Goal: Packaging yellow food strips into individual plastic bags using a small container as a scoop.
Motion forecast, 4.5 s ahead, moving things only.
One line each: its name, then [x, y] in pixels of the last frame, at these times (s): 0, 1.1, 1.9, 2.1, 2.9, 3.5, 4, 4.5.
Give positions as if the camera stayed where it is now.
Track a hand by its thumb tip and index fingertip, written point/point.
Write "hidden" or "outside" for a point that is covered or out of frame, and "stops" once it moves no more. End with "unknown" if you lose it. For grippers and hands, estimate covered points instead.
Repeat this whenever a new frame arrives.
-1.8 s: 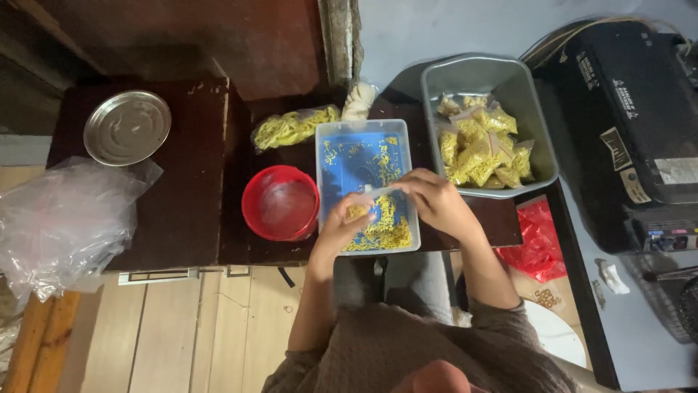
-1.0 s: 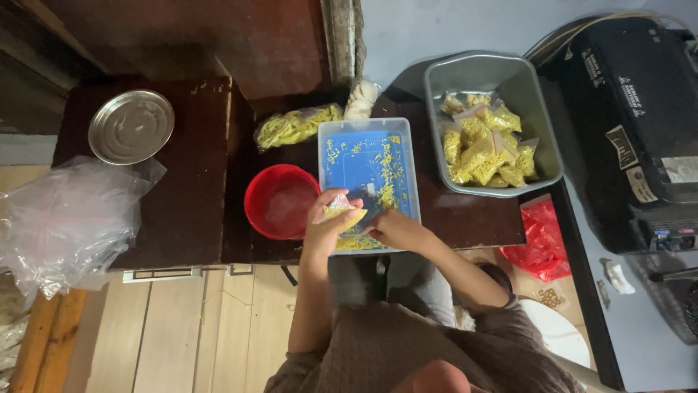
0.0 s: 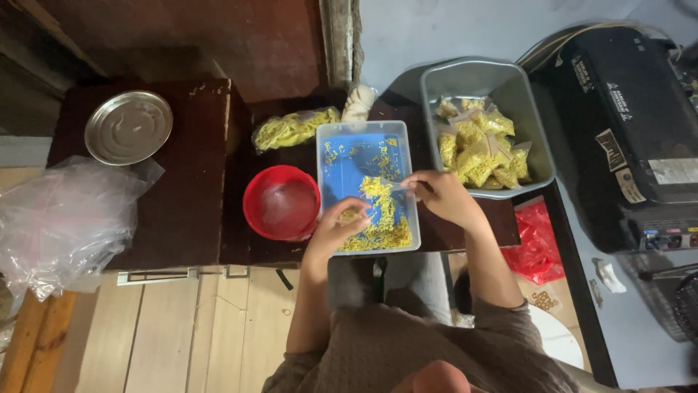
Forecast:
small clear zip bag: [351, 217] [359, 208] [370, 214] [372, 214] [372, 215] [373, 220] [374, 216] [377, 214]
left hand: [370, 223]/[369, 207] [382, 218]/[366, 195] [380, 213]/[379, 209] [375, 207]/[376, 198] [366, 206]/[367, 204] [372, 208]/[375, 207] [369, 208]/[368, 207] [360, 205]/[363, 206]
right hand: [414, 186]/[405, 185] [414, 189]/[404, 189] [371, 228]/[375, 216] [374, 215]/[378, 213] [377, 206]/[376, 203] [376, 212]/[376, 208] [383, 207]/[382, 207] [393, 204]/[385, 204]

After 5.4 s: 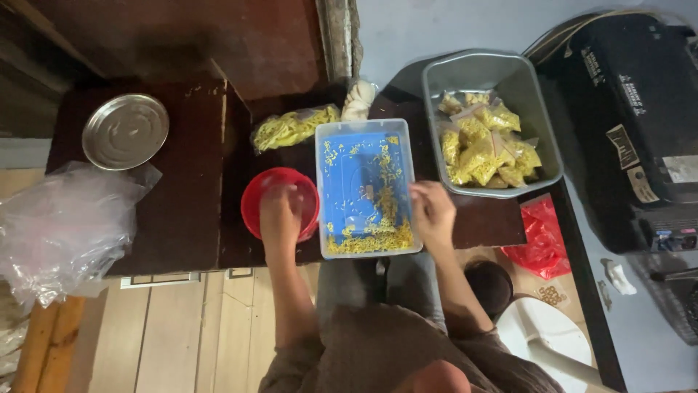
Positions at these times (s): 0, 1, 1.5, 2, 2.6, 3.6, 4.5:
small clear zip bag: hidden hidden [350, 196] [363, 205] [368, 209] [376, 214] [385, 210]
left hand: [298, 200]/[294, 192] [301, 199]/[301, 201] [333, 195]/[323, 183] [346, 194]/[346, 193] [345, 194]/[348, 190] [379, 208]/[378, 204] [388, 231]/[389, 192]
right hand: [416, 192]/[408, 189] [382, 205]/[372, 200] [377, 210]/[373, 191] [378, 210]/[380, 203] [388, 205]/[389, 202] [374, 216]/[378, 212] [384, 227]/[381, 198]

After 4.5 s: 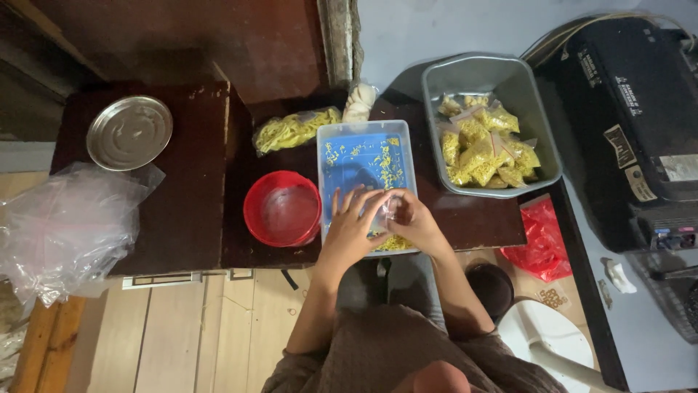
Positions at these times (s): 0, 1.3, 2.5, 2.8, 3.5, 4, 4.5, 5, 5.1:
clear plastic spoon: hidden hidden [379, 194] [387, 211] [358, 229] [375, 214] [398, 196] [397, 185] [392, 188]
small clear zip bag: [387, 211] [371, 204] [339, 208] [338, 207] [335, 206] [340, 208] [367, 210] [357, 210] [355, 208]
left hand: [390, 232]/[391, 193] [389, 223]/[362, 182] [363, 219]/[338, 188] [361, 218]/[337, 187] [359, 218]/[331, 185] [366, 221]/[341, 189] [390, 224]/[369, 196] [376, 215]/[359, 196] [373, 217]/[355, 194]
right hand: [386, 228]/[383, 199] [386, 217]/[388, 191] [398, 191]/[399, 190] [401, 205]/[409, 204] [370, 233]/[373, 237] [391, 211]/[386, 208] [422, 192]/[415, 189] [418, 188]/[415, 185] [414, 191]/[408, 188]

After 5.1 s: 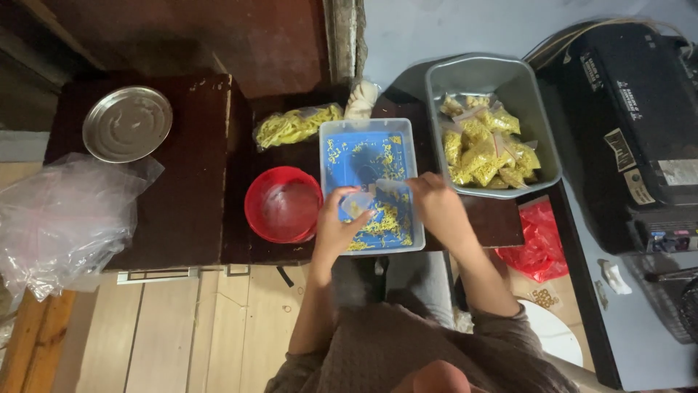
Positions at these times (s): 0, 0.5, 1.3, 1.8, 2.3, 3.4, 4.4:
clear plastic spoon: [394, 187] [358, 231] [388, 207] [384, 202] [396, 196] [354, 229] [382, 196]
small clear zip bag: [356, 205] [337, 215] [349, 208] [366, 210] [346, 214] [327, 206] [363, 208]
left hand: [373, 215]/[356, 192] [316, 199]/[333, 189] [370, 211]/[355, 198] [383, 213]/[365, 198] [364, 206]/[352, 195] [330, 199]/[322, 183] [382, 212]/[364, 196]
right hand: [416, 190]/[410, 187] [368, 231]/[364, 234] [408, 204]/[399, 203] [407, 202]/[399, 200] [420, 201]/[409, 196] [366, 229]/[359, 231] [410, 195]/[401, 193]

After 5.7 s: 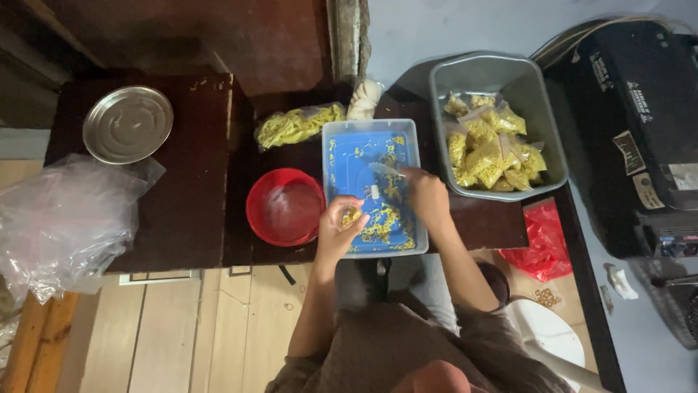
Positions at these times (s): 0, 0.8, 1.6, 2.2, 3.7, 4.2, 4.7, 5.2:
clear plastic spoon: [388, 170] [403, 159] [405, 198] hidden [399, 205] [374, 210] [389, 190] [363, 230]
small clear zip bag: [349, 217] [353, 224] [347, 221] [340, 219] [349, 220] [360, 216] [349, 214] [335, 209]
left hand: [371, 217]/[361, 202] [374, 225]/[366, 210] [368, 219]/[359, 207] [363, 218]/[353, 204] [375, 219]/[357, 206] [380, 214]/[365, 202] [354, 213]/[347, 202] [350, 206]/[333, 181]
right hand: [414, 182]/[401, 175] [431, 178]/[417, 165] [412, 197]/[414, 198] [403, 226]/[404, 226] [422, 196]/[415, 194] [384, 205]/[388, 205] [412, 195]/[401, 192] [372, 233]/[372, 234]

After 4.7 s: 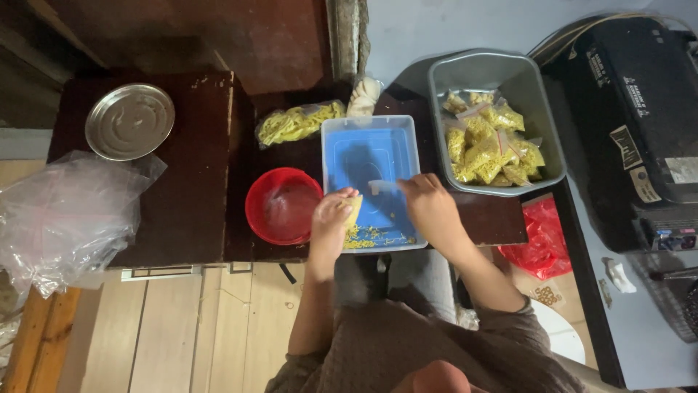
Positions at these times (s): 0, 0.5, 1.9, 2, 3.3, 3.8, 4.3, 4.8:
clear plastic spoon: [387, 186] [362, 227] [404, 206] [400, 201] [404, 200] [393, 187] [401, 173] [405, 174]
small clear zip bag: [348, 210] [334, 205] [347, 211] [352, 211] [342, 210] [347, 211] [347, 217] [348, 221]
clear rectangular plastic container: [373, 183] [373, 183] [373, 183] [373, 183] [373, 183] [374, 182] [382, 167] [393, 161]
left hand: [353, 209]/[346, 198] [348, 202]/[332, 177] [370, 204]/[359, 194] [371, 207]/[363, 199] [365, 205]/[356, 196] [368, 205]/[359, 194] [369, 209]/[361, 201] [369, 212]/[362, 205]
right hand: [410, 190]/[399, 187] [371, 229]/[371, 230] [433, 205]/[422, 203] [428, 201]/[418, 199] [424, 201]/[419, 205] [419, 200]/[406, 191] [428, 191]/[415, 178] [433, 192]/[421, 181]

